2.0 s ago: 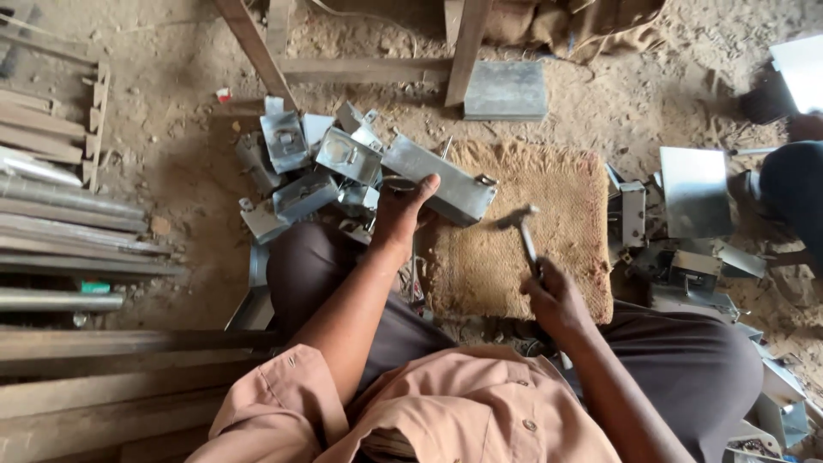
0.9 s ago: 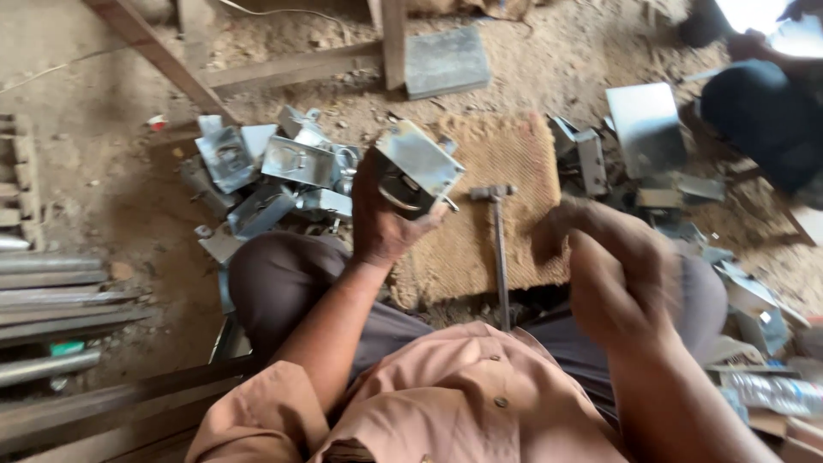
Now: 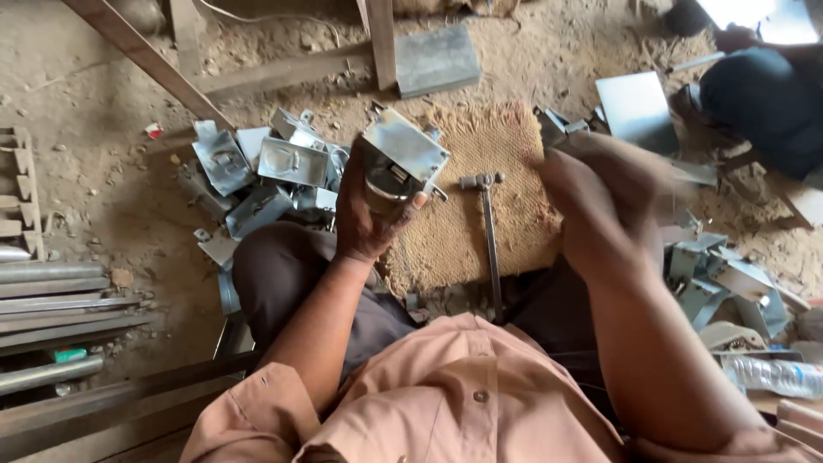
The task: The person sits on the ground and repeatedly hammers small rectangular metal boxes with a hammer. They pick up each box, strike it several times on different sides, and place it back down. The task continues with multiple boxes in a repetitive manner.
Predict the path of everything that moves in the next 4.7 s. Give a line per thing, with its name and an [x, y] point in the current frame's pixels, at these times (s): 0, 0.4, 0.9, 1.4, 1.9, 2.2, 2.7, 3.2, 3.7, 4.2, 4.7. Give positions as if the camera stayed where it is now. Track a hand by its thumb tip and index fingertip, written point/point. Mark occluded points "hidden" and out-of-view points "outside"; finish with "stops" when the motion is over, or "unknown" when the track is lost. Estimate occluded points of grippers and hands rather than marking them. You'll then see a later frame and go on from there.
ball-peen hammer: [490, 221] [490, 221] [490, 221] [490, 221] [500, 204] [499, 191] [384, 147] [391, 168] [393, 145] [422, 138] [460, 158]
rectangular metal box with tabs: [401, 159] [424, 133] [441, 113] [443, 100] [369, 188] [369, 201] [366, 203] [367, 207] [371, 197] [369, 204] [369, 205]
left hand: [426, 198]/[384, 138] [416, 187]/[392, 156] [441, 204]/[419, 163] [462, 144]/[398, 72] [366, 172]/[376, 186] [366, 197]/[375, 217] [367, 199]/[382, 214] [362, 196]/[383, 199] [363, 200]/[381, 197] [366, 202]/[380, 216] [364, 209]/[376, 210]
right hand: [539, 176]/[531, 165] [465, 205]/[467, 175] [470, 213]/[474, 192] [483, 233]/[495, 221] [475, 237]/[486, 230] [493, 216]/[484, 212] [451, 187]/[445, 143] [449, 197]/[441, 154] [443, 185]/[435, 147] [445, 179]/[434, 132] [470, 195]/[464, 177]

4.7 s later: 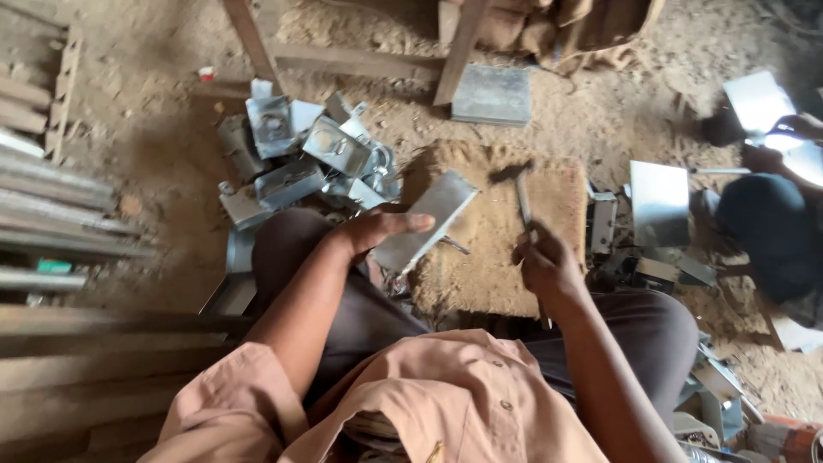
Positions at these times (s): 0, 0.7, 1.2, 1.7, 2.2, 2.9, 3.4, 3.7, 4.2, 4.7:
ball-peen hammer: [525, 208] [548, 318] [530, 274] [517, 243] [517, 236] [544, 209] [574, 198] [532, 220] [539, 223] [523, 206]
rectangular metal box with tabs: [426, 223] [470, 231] [443, 191] [412, 200] [426, 196] stops
left hand: [426, 226]/[425, 228] [456, 277]/[470, 185] [415, 211]/[394, 171] [380, 203]/[365, 175] [381, 204]/[385, 167] [384, 195]/[386, 167] stops
right hand: [520, 244]/[517, 226] [503, 228]/[502, 216] [493, 226]/[494, 193] [505, 267]/[524, 260] [520, 261]/[520, 261] [560, 248]/[554, 233] [570, 250]/[570, 232] [546, 263]/[549, 240] [546, 264]/[551, 241] [539, 250]/[544, 217]

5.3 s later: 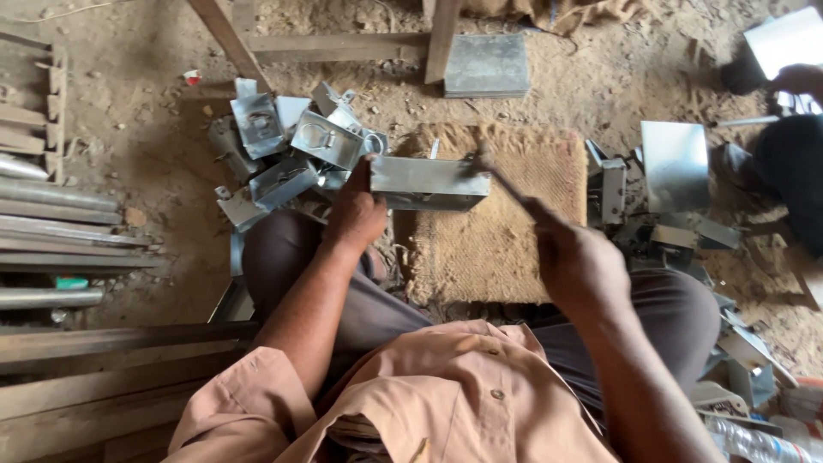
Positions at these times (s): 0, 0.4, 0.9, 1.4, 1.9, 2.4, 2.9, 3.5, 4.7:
ball-peen hammer: [509, 190] [491, 196] [517, 175] [468, 214] [472, 212] [527, 193] [530, 196] [519, 216] [514, 214]
rectangular metal box with tabs: [430, 183] [428, 181] [431, 180] [426, 182] [429, 183] [428, 182] [425, 187] [427, 188] [409, 185]
right hand: [536, 230]/[528, 199] [518, 235]/[509, 202] [527, 227]/[519, 203] [485, 253]/[480, 236] [489, 254]/[486, 231] [554, 232]/[554, 207] [542, 238]/[543, 219] [503, 254]/[526, 235] [497, 250]/[519, 231]

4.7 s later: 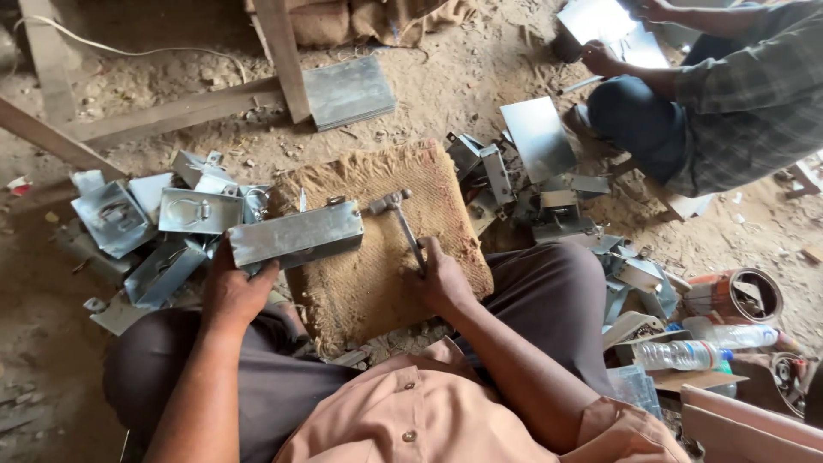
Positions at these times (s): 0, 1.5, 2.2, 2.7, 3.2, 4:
rectangular metal box with tabs: [297, 237] [304, 235] [337, 272] [345, 275] [323, 248] [327, 239]
left hand: [277, 262]/[249, 231] [241, 238]/[258, 227] [312, 315]/[252, 219] [293, 278]/[291, 253] [301, 288]/[259, 224] [312, 278]/[272, 234]
right hand: [405, 271]/[420, 246] [408, 272]/[416, 245] [413, 248]/[403, 270] [398, 263]/[389, 283] [374, 265]/[370, 226] [433, 227]/[444, 217]

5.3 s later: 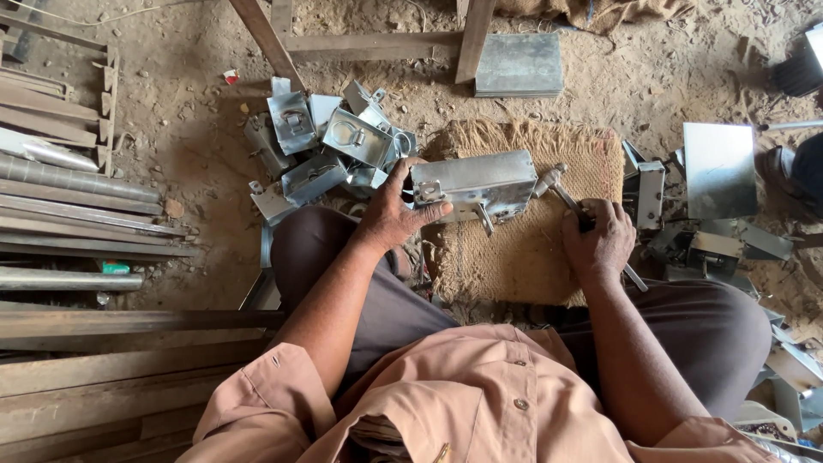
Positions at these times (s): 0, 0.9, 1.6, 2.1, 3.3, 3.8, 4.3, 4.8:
ball-peen hammer: [572, 206] [572, 206] [572, 206] [572, 204] [577, 185] [478, 223] [470, 221] [472, 229]
rectangular metal box with tabs: [473, 186] [477, 183] [477, 179] [467, 168] [477, 181] stops
left hand: [449, 211]/[426, 166] [448, 200]/[421, 140] [445, 191]/[423, 143] [424, 168]/[429, 175] [443, 189]/[437, 184] [435, 179]/[441, 192] [435, 178]/[439, 190] [436, 177]/[437, 185]
right hand: [570, 213]/[585, 208] [572, 214]/[585, 208] [572, 214]/[585, 207] [571, 212]/[584, 207] [581, 205]/[581, 199] [499, 238]/[488, 213] [499, 236]/[491, 210] [499, 241]/[495, 222]

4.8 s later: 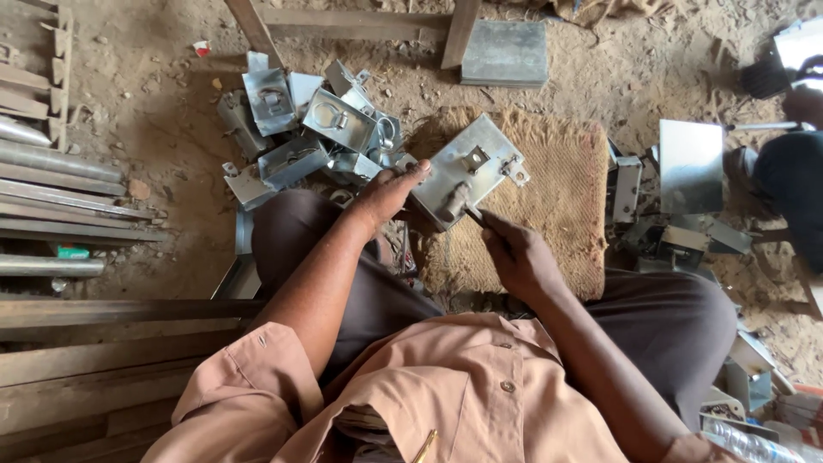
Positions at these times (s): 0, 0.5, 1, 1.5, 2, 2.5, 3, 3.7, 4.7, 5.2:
ball-peen hammer: [477, 216] [592, 163] [581, 167] [562, 162] [519, 154] [565, 172] [561, 200] [562, 196] [567, 197] [550, 209]
rectangular metal box with tabs: [465, 171] [465, 170] [465, 171] [467, 173] [466, 173] [469, 173] [457, 160] [215, 212] [240, 145] [240, 145]
left hand: [427, 165]/[426, 173] [440, 189]/[412, 181] [443, 188]/[408, 176] [443, 189]/[406, 182] [444, 190]/[408, 188] [431, 170]/[435, 172] [403, 148]/[408, 149] [196, 223]/[211, 224] [291, 175]/[308, 185] [471, 171]/[465, 159]
right hand: [490, 231]/[486, 212] [577, 193]/[572, 182] [567, 197]/[572, 172] [562, 198]/[562, 163] [541, 188]/[531, 149] [558, 199]/[563, 171] [554, 207]/[563, 199] [552, 204]/[565, 198] [555, 206]/[565, 202] [542, 218]/[545, 199]

